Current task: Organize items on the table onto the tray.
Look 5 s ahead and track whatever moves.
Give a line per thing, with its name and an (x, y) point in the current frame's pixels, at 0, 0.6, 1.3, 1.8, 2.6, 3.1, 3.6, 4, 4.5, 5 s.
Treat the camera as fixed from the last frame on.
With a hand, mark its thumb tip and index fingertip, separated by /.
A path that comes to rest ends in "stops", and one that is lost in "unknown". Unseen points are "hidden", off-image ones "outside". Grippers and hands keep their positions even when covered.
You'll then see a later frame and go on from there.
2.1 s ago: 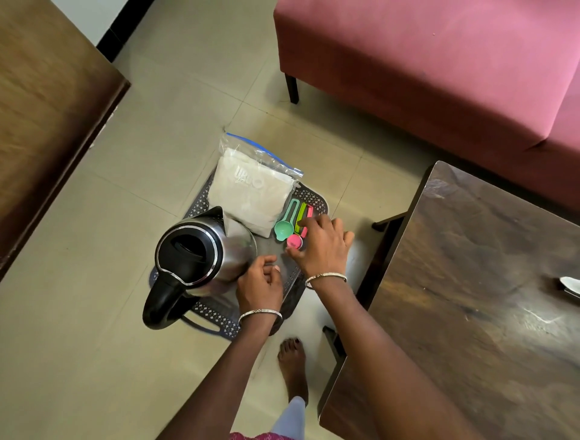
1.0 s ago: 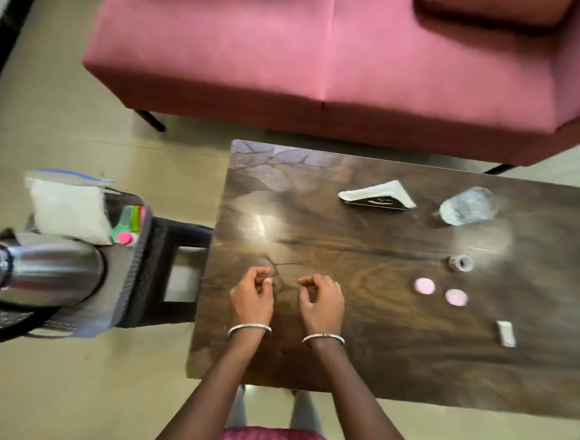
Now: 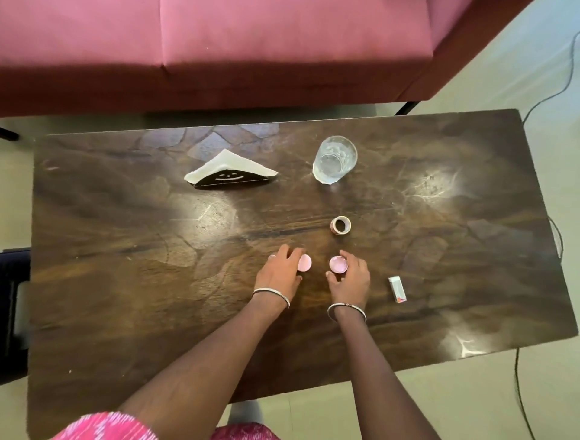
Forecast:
round pink tealight candle: (304, 262) (249, 273) outside outside outside stops
round pink tealight candle: (338, 264) (295, 276) (72, 314) outside outside outside outside outside stops
left hand: (298, 276)/(302, 251) (249, 284)/(242, 268) outside outside outside outside outside outside outside (104, 307)/(108, 301)
right hand: (328, 275)/(339, 254) (283, 278)/(299, 271) (62, 333)/(76, 307) outside outside outside outside outside outside (148, 309)/(138, 303)

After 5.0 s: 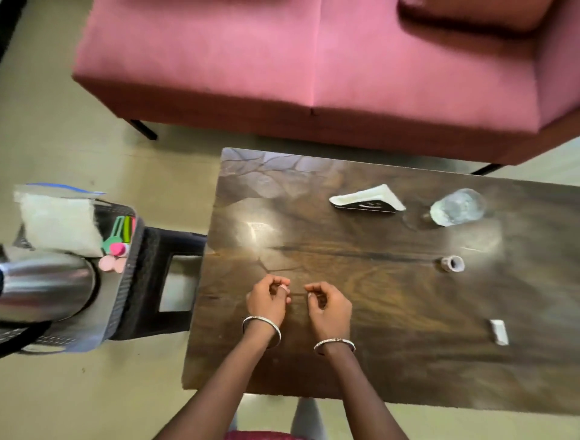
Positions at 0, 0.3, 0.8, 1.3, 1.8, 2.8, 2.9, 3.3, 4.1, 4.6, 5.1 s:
small tape roll: (452, 264) (452, 264) (452, 264) (455, 265) (426, 283) (170, 297) (137, 295) (88, 296) (104, 281) (98, 282) (98, 282)
small white rectangular eraser: (498, 332) (498, 332) (498, 332) (497, 331) (470, 322) (248, 297) (221, 296) (136, 290) (128, 287) (117, 289) (119, 292)
left hand: (281, 289)/(289, 285) (347, 290)/(357, 288) (436, 284)/(437, 281) (451, 277)/(461, 255) (432, 294)/(430, 276) (176, 305)/(165, 286) (141, 304)/(129, 285) (90, 303)/(82, 291) (93, 300)/(93, 278) (96, 301)/(93, 292) (114, 300)/(118, 296)
right hand: (313, 298)/(305, 291) (394, 307)/(388, 299) (483, 327)/(480, 318) (504, 338)/(515, 329) (474, 323)/(479, 319) (239, 298)/(248, 288) (209, 297)/(219, 288) (116, 288)/(129, 274) (102, 282)/(112, 274) (96, 282)/(104, 283) (119, 285)/(113, 285)

